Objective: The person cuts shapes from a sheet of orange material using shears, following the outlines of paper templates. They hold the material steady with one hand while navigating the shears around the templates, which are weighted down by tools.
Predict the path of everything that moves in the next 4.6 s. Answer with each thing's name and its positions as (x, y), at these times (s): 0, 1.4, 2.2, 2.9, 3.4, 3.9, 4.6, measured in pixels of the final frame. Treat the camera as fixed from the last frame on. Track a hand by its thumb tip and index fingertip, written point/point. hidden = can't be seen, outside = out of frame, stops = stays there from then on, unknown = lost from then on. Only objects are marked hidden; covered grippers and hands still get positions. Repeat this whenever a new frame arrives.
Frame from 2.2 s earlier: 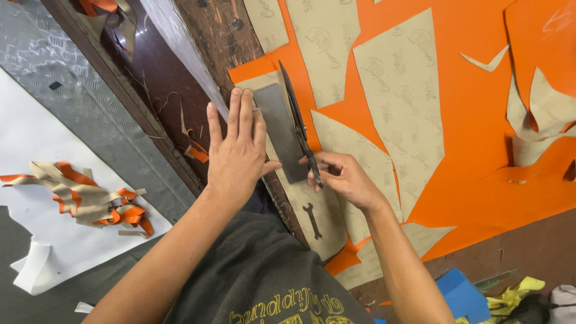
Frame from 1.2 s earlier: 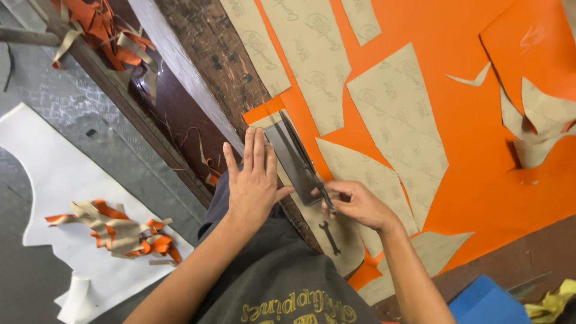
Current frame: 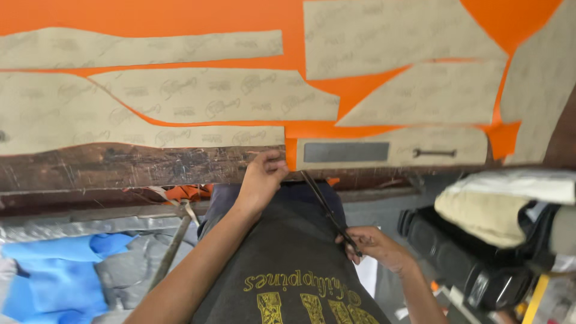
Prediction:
large metal shears: (330, 216) (289, 184) (292, 180) (343, 210) (478, 138) (518, 56) (506, 54)
flat rectangular metal bar: (346, 152) (346, 152) (346, 152) (346, 152) (346, 152) (389, 125) (431, 86)
small rectangular orange scrap: (291, 154) (283, 154) (274, 152) (304, 94) (335, 34) stops
left hand: (285, 169)/(279, 155) (269, 177)/(267, 182) (240, 141)/(239, 144) unknown
right hand: (350, 247)/(339, 243) (274, 236)/(267, 225) (257, 210)/(248, 203) (305, 220)/(301, 224) (401, 167)/(394, 158) (468, 90)/(472, 87) (457, 94)/(466, 83)

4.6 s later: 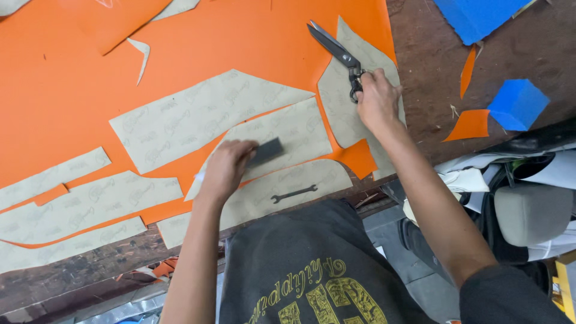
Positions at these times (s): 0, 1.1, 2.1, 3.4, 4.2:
large metal shears: (349, 61) (343, 86) (343, 86) (431, 118) (410, 128)
flat rectangular metal bar: (245, 161) (273, 127) stops
long beige template with one rounded end, on orange cutout: (258, 200) (257, 219) (286, 187) stops
tapered triangular orange scrap: (357, 158) (357, 158) (357, 158) (378, 134) (385, 137)
left hand: (253, 156)/(256, 148) (241, 234)/(229, 215) (335, 186)/(337, 158) (406, 156)/(399, 145) (408, 158)/(405, 147)
right hand: (359, 96)/(364, 81) (327, 204)/(326, 183) (402, 81)/(396, 47) (498, 88)/(481, 94) (473, 96)/(457, 106)

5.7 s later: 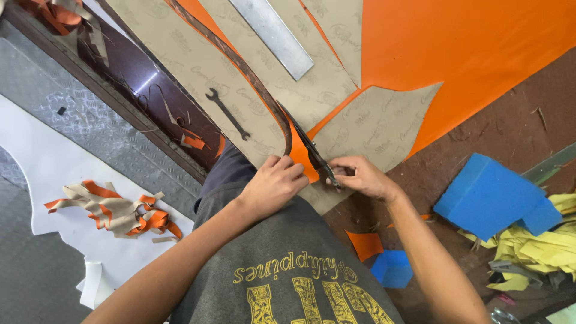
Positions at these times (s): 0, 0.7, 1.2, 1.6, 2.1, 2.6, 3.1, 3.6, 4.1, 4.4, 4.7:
large metal shears: (311, 149) (307, 142) (305, 137) (300, 132) (294, 132) (279, 119) (286, 128) (279, 121) (271, 109) (261, 99) (256, 95)
tapered triangular orange scrap: (301, 157) (292, 162) (276, 167) (249, 177) (148, 149) (149, 79) stops
left hand: (293, 186)/(299, 183) (284, 189)/(288, 187) (262, 192)/(267, 187) (225, 198)/(227, 191) (124, 156)/(105, 135) (192, 37)/(191, 35) (206, 43)/(209, 41) (218, 44)/(222, 51) stops
right hand: (335, 178)/(325, 172) (331, 171)/(322, 170) (330, 167)/(321, 166) (326, 162)/(315, 159) (318, 162)/(306, 158) (306, 150)/(293, 146) (306, 155)/(296, 153) (305, 155)/(290, 148) (299, 144)/(286, 139) (291, 132)/(277, 127) (286, 126)/(273, 122)

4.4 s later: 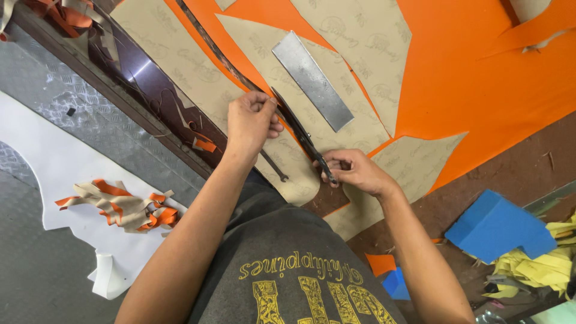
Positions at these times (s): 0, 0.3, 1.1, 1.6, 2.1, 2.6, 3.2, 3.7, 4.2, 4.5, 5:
large metal shears: (304, 140) (301, 136) (280, 95) (267, 81) (256, 67) (244, 39) (242, 26) (230, 1) (350, 40) (422, 98) (361, 168)
long thin orange strip: (239, 61) (238, 60) (233, 51) (230, 49) (232, 56) (231, 51) (227, 44) (219, 45) (153, 88) hidden hidden
left hand: (274, 97)/(277, 102) (273, 97)/(276, 101) (266, 97)/(269, 101) (262, 102)/(265, 107) (261, 108)/(264, 115) (259, 114)/(262, 120) (252, 116)/(256, 121) (246, 127)/(251, 134) (141, 142)/(137, 146) (226, 67)/(229, 57) (350, 106)/(370, 85)
right hand: (330, 173)/(317, 166) (327, 168)/(314, 162) (310, 133)/(298, 131) (296, 117)/(285, 117) (286, 106)/(275, 105) (278, 82)/(266, 82) (280, 69)/(263, 68) (258, 41)/(247, 44) (351, 74)/(343, 73) (410, 131)/(397, 124) (357, 193)/(347, 183)

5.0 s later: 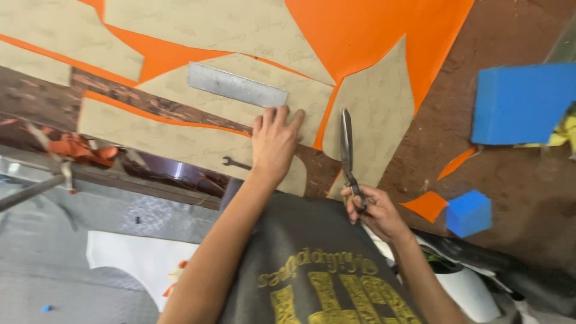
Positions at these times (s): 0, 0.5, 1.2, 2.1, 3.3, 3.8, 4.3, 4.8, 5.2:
large metal shears: (349, 175) (369, 142) (300, 202) (301, 188) (312, 168) (319, 157) (322, 152) (326, 148) (345, 146)
left hand: (298, 138)/(300, 112) (305, 114)/(309, 98) (298, 140)/(322, 107) (301, 141)/(329, 109) (301, 141)/(326, 108) (300, 143)/(326, 106) (300, 143)/(326, 105) (301, 144)/(327, 106) (303, 134)/(326, 104)
right hand: (359, 199)/(347, 194) (358, 147)/(347, 149) (304, 238)/(295, 227) (294, 219)/(288, 208) (305, 202)/(299, 192) (309, 192)/(304, 182) (311, 182)/(307, 173) (316, 178)/(311, 170) (349, 177)/(339, 171)

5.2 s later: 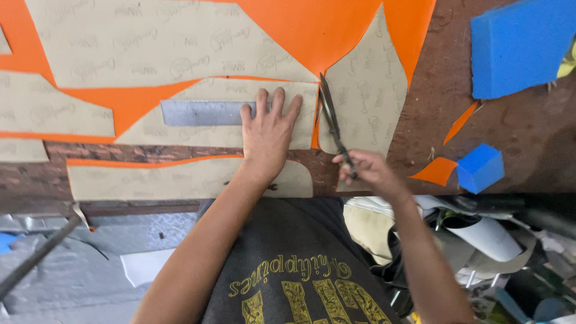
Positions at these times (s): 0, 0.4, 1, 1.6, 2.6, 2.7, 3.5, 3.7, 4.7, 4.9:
large metal shears: (335, 131) (360, 87) (354, 75) (340, 71) (310, 65) (306, 62) (284, 63) (281, 62) (274, 49) (270, 49)
left hand: (283, 134)/(297, 95) (287, 123)/(297, 88) (300, 132)/(302, 95) (304, 128)/(301, 98) (310, 121)/(298, 98) (310, 121)/(297, 98) (313, 124)/(296, 103) (312, 123)/(296, 103) (233, 131)/(186, 121) (245, 144)/(179, 145)
right hand: (347, 166)/(336, 160) (405, 102)/(384, 104) (404, 79)/(387, 84) (387, 71)/(371, 77) (350, 66)/(343, 72) (349, 66)/(344, 73) (328, 62)/(322, 69) (326, 63)/(321, 69) (319, 25)/(308, 36) (314, 24)/(305, 35)

